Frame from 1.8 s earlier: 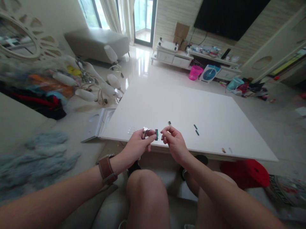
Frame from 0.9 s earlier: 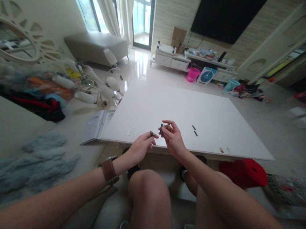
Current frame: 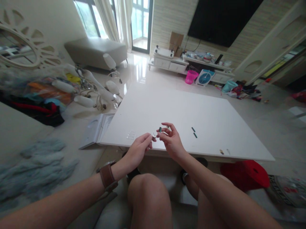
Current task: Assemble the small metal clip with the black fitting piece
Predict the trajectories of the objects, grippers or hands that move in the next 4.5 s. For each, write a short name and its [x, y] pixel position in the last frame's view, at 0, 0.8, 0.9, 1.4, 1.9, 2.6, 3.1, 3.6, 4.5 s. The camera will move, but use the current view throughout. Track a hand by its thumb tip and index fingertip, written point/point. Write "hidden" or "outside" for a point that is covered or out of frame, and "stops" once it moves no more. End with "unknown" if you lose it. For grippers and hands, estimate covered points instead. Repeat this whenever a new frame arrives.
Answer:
dark razor handle with metal clip head: [153, 136] [145, 135] [145, 135] [145, 135] [146, 136] [137, 135] [139, 137] stops
black razor cartridge fitting: [162, 130] [155, 138] [155, 138] [157, 134] [157, 134] [156, 137] stops
left hand: [153, 135]/[155, 143] [156, 136]/[154, 136] [156, 137]/[154, 138] [155, 136]/[152, 141] [157, 138]/[153, 142] [148, 133]/[148, 136] [152, 135]/[151, 139] [155, 138]/[155, 140] [152, 134]/[151, 137]
right hand: [158, 134]/[163, 126] [156, 139]/[156, 137] [156, 138]/[157, 138] [157, 138]/[160, 134] [157, 136]/[159, 134] [155, 138]/[158, 137] stops

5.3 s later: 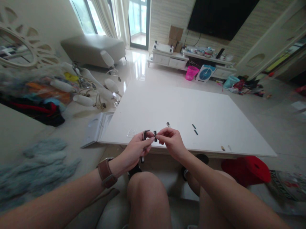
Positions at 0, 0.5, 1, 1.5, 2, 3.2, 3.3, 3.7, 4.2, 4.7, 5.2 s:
dark razor handle with metal clip head: [144, 137] [143, 137] [145, 137] [144, 137] [144, 137] [143, 137] [144, 137] [143, 137] [144, 134] [149, 146] [150, 146]
black razor cartridge fitting: [155, 136] [155, 136] [155, 136] [155, 136] [155, 136] [155, 136] [155, 136] [155, 136] [161, 130] [157, 130] [156, 129]
left hand: [157, 137]/[153, 137] [157, 137]/[152, 137] [157, 137]/[153, 138] [157, 138]/[152, 138] [157, 137]/[153, 138] [158, 137]/[153, 137] [158, 137]/[153, 137] [157, 137]/[152, 137] [153, 136]/[151, 137] [155, 135]/[157, 142] [156, 134]/[156, 143]
right hand: [155, 136]/[158, 136] [155, 136]/[158, 136] [155, 137]/[158, 136] [155, 137]/[158, 136] [155, 136]/[158, 136] [155, 136]/[157, 136] [155, 136]/[157, 135] [157, 135]/[157, 134] [160, 131]/[162, 130] [158, 132]/[160, 131] [161, 131]/[161, 132]

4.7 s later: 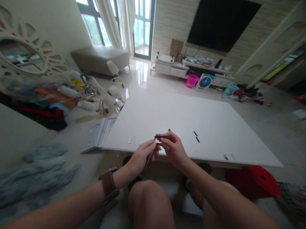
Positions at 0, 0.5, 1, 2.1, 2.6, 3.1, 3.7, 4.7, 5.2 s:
dark razor handle with metal clip head: [152, 153] [153, 153] [153, 154] [155, 144] [156, 144] [155, 143] [156, 145] hidden hidden
right hand: [161, 139]/[162, 138] [163, 138]/[163, 139] [163, 142]/[162, 137] [164, 141]/[164, 141] [163, 144]/[165, 142] stops

